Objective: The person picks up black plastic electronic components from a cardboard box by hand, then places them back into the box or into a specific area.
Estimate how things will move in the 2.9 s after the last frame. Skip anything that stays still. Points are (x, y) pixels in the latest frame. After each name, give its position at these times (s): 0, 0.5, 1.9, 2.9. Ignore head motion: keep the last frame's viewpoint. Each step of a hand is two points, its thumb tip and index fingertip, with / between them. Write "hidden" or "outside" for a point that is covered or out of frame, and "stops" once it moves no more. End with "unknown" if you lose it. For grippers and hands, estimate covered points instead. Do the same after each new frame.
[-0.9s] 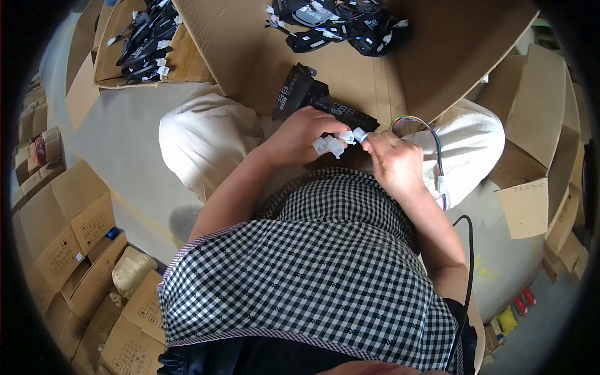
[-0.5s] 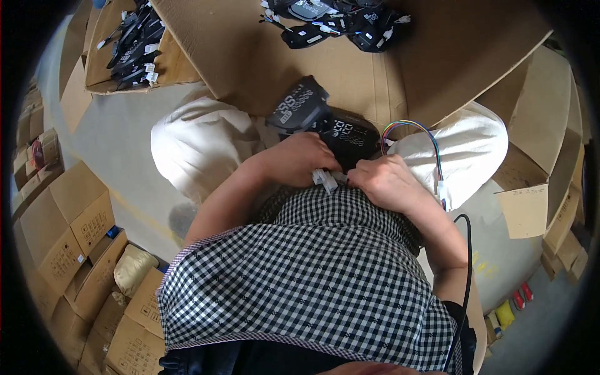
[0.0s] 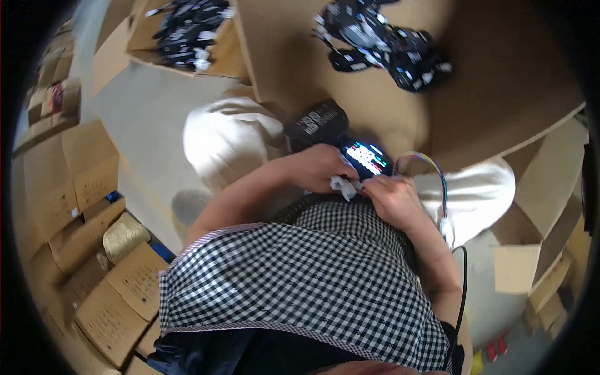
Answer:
bunch of black display units with white connectors: (337, 142) (159, 50) hidden hidden
multicolored test cable with white plug: (432, 162) (435, 161) (432, 132) (437, 193)
single black display unit: (349, 60) (349, 60) (353, 88) (362, 124)
left hand: (343, 188)/(354, 182) outside (357, 122)/(360, 112) (363, 166)/(364, 154)
right hand: (372, 194)/(371, 192) (400, 162)/(402, 161) (398, 134)/(401, 133) (386, 166)/(383, 179)

